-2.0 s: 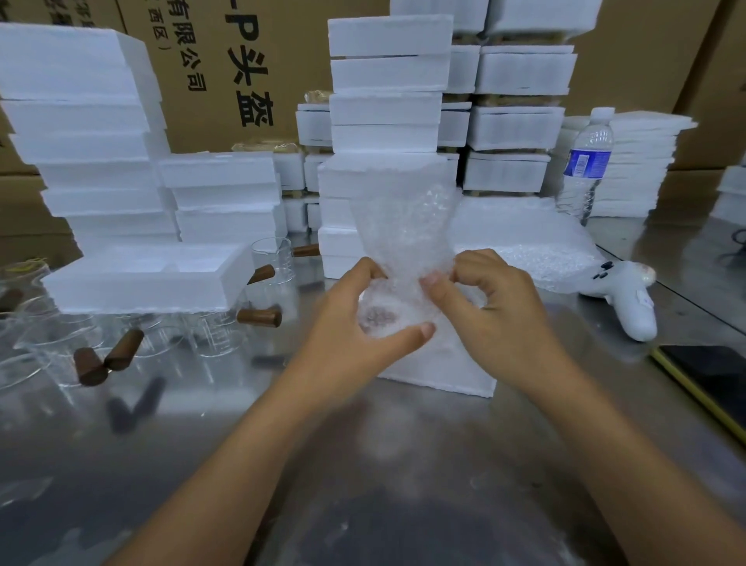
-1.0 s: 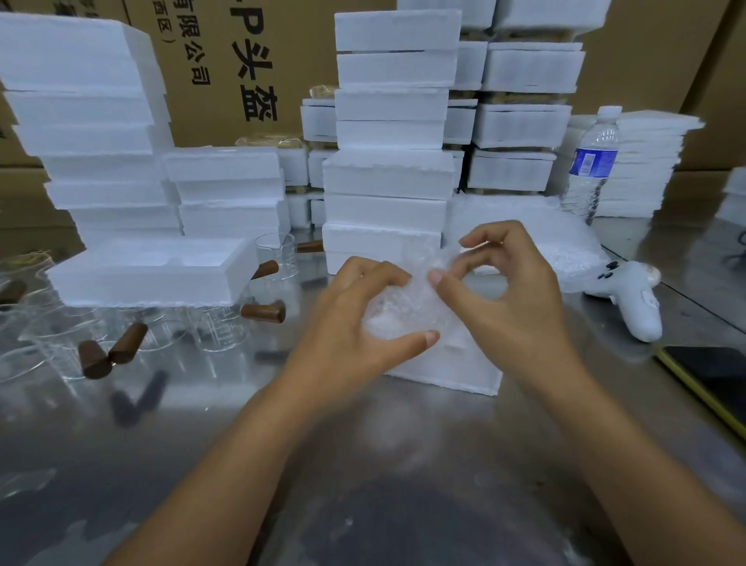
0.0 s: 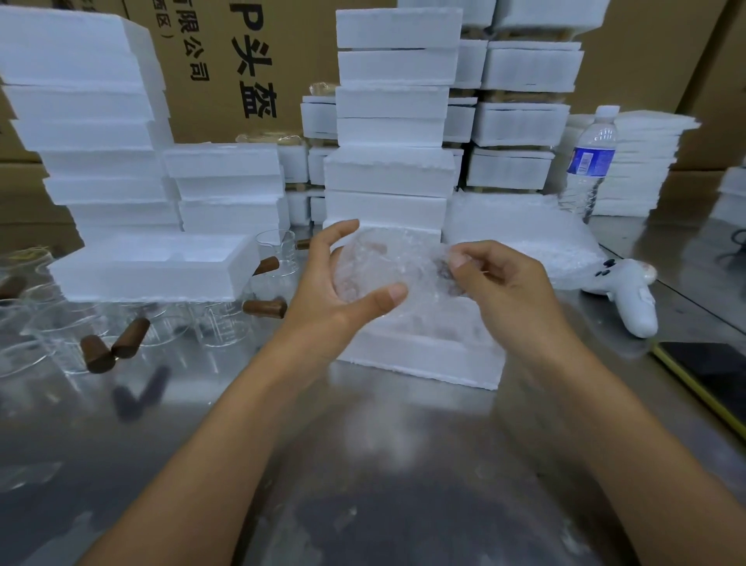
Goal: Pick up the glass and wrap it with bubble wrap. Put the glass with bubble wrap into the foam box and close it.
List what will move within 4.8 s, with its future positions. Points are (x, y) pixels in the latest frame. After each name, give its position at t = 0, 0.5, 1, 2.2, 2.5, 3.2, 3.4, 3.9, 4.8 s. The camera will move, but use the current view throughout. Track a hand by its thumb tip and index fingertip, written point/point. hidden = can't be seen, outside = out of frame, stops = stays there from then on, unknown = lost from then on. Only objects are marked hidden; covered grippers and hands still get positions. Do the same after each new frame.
glass cup with wooden handle: (390, 274) (388, 297) (390, 302) (390, 302) hidden hidden hidden hidden hidden
bubble wrap sheet: (396, 274) (391, 295) (393, 300) (393, 300) hidden hidden hidden hidden hidden
white foam box base: (422, 348) (422, 348) (422, 348) (422, 348) (422, 348) (422, 348) (422, 348) (422, 348) (413, 320)
white foam box lid: (157, 267) (157, 267) (157, 267) (400, 214) (413, 268) (418, 290) (421, 294) (415, 293) (419, 262)
left hand: (409, 289)/(365, 224) (383, 306)/(376, 243) (272, 268)/(243, 215) (304, 238)/(316, 226) (303, 247)/(340, 246) (343, 264)/(339, 251) (344, 264)/(361, 248) (363, 256)/(362, 247) (341, 242)/(344, 212)
right hand: (445, 252)/(440, 257) (425, 290)/(429, 290) (471, 294)/(477, 270) (503, 214)/(500, 205) (485, 236)/(470, 253) (479, 263)/(472, 265) (473, 262)/(472, 268) (450, 296)/(449, 293) (488, 258)/(467, 256)

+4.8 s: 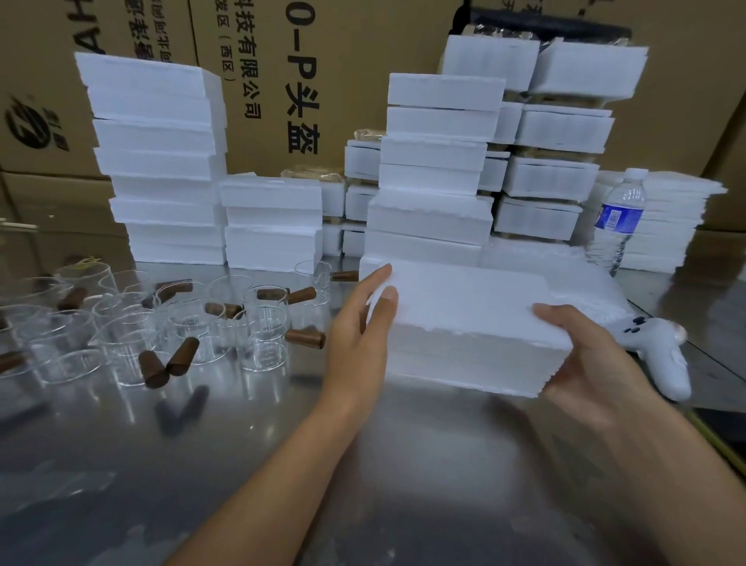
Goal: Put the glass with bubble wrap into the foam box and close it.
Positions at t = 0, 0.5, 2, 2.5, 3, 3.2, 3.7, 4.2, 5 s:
white foam box base: (460, 368) (491, 241) (432, 190) stops
white foam box lid: (466, 313) (518, 188) (435, 156) stops
white foam box base: (274, 217) (274, 217) (274, 217) (274, 217) (274, 217) (274, 217) hidden hidden (499, 368)
white foam box lid: (272, 193) (272, 193) (272, 193) (272, 193) (272, 193) (272, 193) hidden hidden (496, 321)
left hand: (390, 286)/(396, 259) (417, 341)/(413, 348) (431, 373)/(419, 389) unknown
right hand: (527, 313)/(504, 306) (589, 207)/(571, 194) (441, 68)/(459, 34) unknown

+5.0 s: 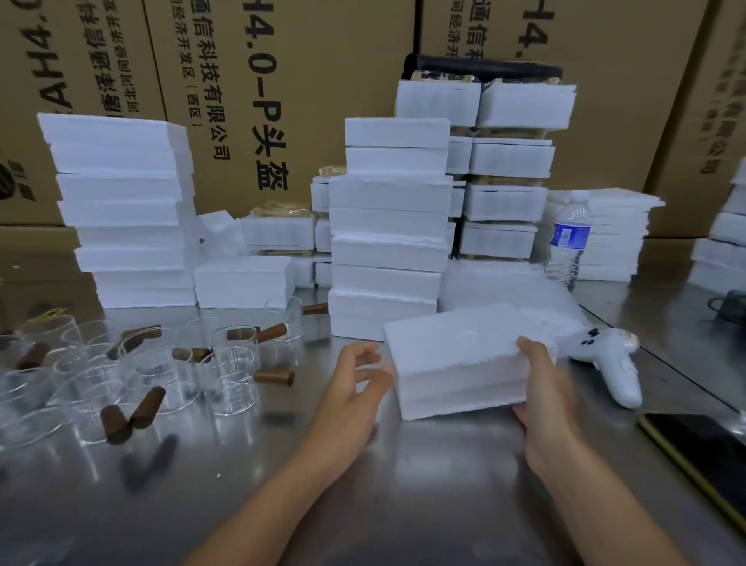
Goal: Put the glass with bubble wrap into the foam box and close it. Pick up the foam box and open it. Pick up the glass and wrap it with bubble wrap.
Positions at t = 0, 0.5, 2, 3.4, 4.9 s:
white foam box lid: (457, 344) (455, 344) (308, 311) (321, 360) (313, 343)
glass cup with wooden handle: (230, 380) (230, 380) (230, 380) (230, 380) (336, 350)
left hand: (388, 364)/(387, 349) (423, 388)/(393, 329) (363, 381)/(357, 388) (295, 317)/(303, 334) (339, 359)/(352, 325)
right hand: (518, 335)/(527, 344) (525, 330)/(552, 333) (355, 332)/(346, 325) (281, 367)/(264, 359) (481, 318)/(478, 320)

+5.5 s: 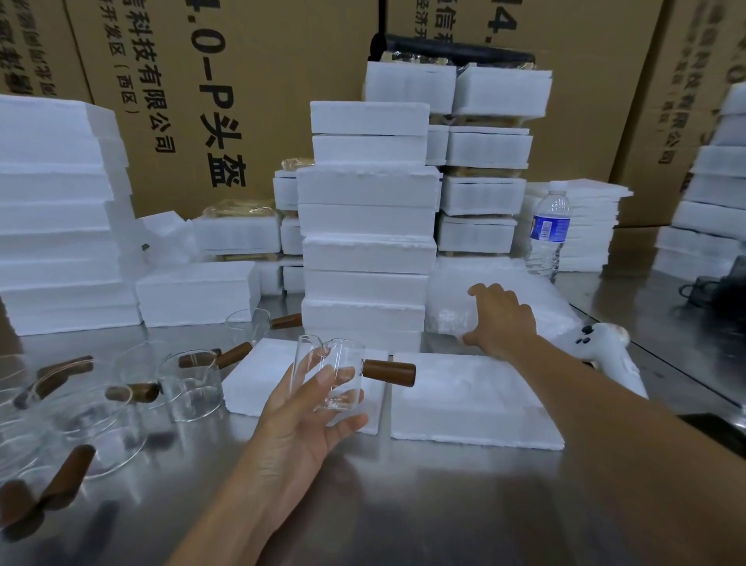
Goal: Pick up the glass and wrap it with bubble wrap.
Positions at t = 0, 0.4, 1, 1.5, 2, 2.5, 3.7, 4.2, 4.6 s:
glass cup with wooden handle: (330, 371) (337, 375) (333, 369) (304, 351) (262, 338) (257, 336) (455, 279) (464, 280) (464, 281)
bubble wrap sheet: (495, 298) (491, 297) (490, 300) (487, 281) (366, 374) (362, 431) (405, 433) (378, 426) (359, 401)
left hand: (332, 404)/(345, 348) (345, 406)/(354, 350) (335, 396)/(349, 349) (290, 380)/(315, 339) (246, 361)/(282, 311) (241, 355)/(273, 314) (406, 397)/(400, 370) (434, 390)/(433, 399) (379, 361)/(388, 372)
right hand: (460, 333)/(471, 288) (466, 321)/(467, 303) (490, 290)/(480, 300) (479, 239)/(483, 243) (362, 400)/(354, 393) (316, 464)/(304, 420) (496, 308)/(470, 332) (494, 317)/(473, 327) (501, 315)/(475, 328)

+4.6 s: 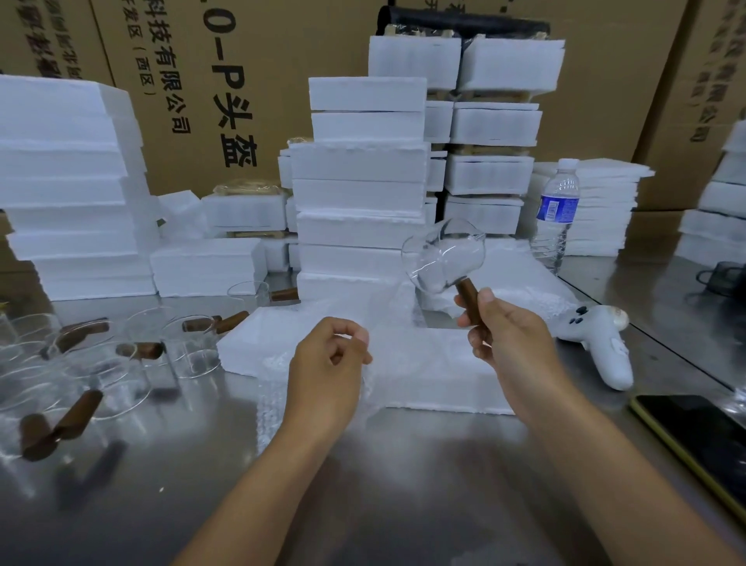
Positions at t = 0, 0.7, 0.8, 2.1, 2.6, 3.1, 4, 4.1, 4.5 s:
glass cup with wooden handle: (444, 254) (389, 297) (383, 301) hidden (374, 320) (339, 342) (355, 318) (360, 324) (396, 353)
bubble wrap sheet: (332, 362) (338, 317) (346, 308) (436, 339) (459, 370) (396, 308) (408, 259) (415, 260) (444, 302)
left hand: (359, 328)/(365, 338) (368, 316)/(376, 325) (380, 319)/(385, 329) (351, 291)/(327, 261) (377, 316)/(378, 299) (337, 312)/(342, 298) (391, 338)/(358, 292) (388, 340)/(365, 301) (423, 380)/(389, 305)
right hand: (479, 288)/(451, 300) (431, 322)/(420, 341) (426, 329)/(418, 360) unknown

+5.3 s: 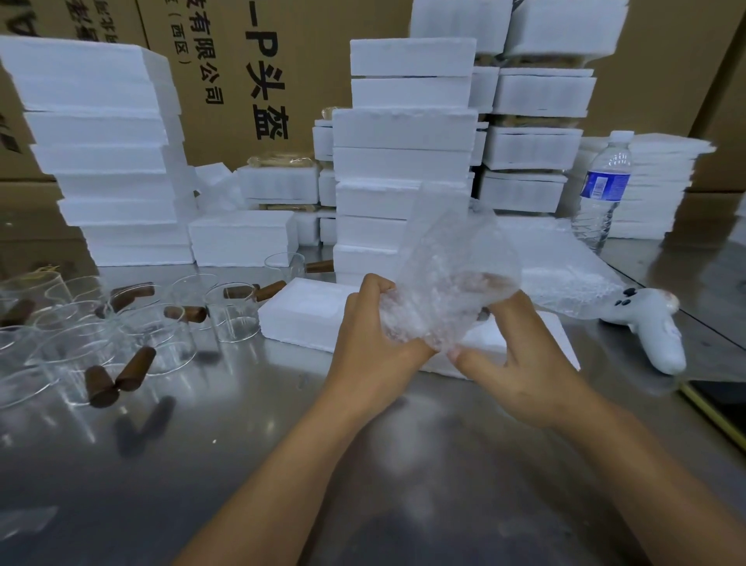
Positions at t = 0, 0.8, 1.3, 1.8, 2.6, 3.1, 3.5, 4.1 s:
glass cup with wooden handle: (420, 315) (466, 344) (450, 340) (450, 335) (442, 318) (459, 315) (470, 307) (455, 329)
bubble wrap sheet: (449, 271) (467, 306) (459, 321) (449, 326) (437, 314) (461, 304) (469, 300) (452, 322)
left hand: (453, 333)/(414, 297) (493, 381)/(461, 299) (478, 367)/(452, 308) (477, 373)/(443, 285) (467, 354)/(416, 267) (475, 359)/(408, 256) (441, 358)/(447, 323) (419, 335)/(420, 325)
right hand: (446, 344)/(441, 300) (467, 311)/(468, 294) (443, 296)/(452, 297) (448, 292)/(445, 318) (474, 281)/(469, 270) (505, 271)/(505, 279) (517, 266)/(519, 272) (478, 311)/(492, 314)

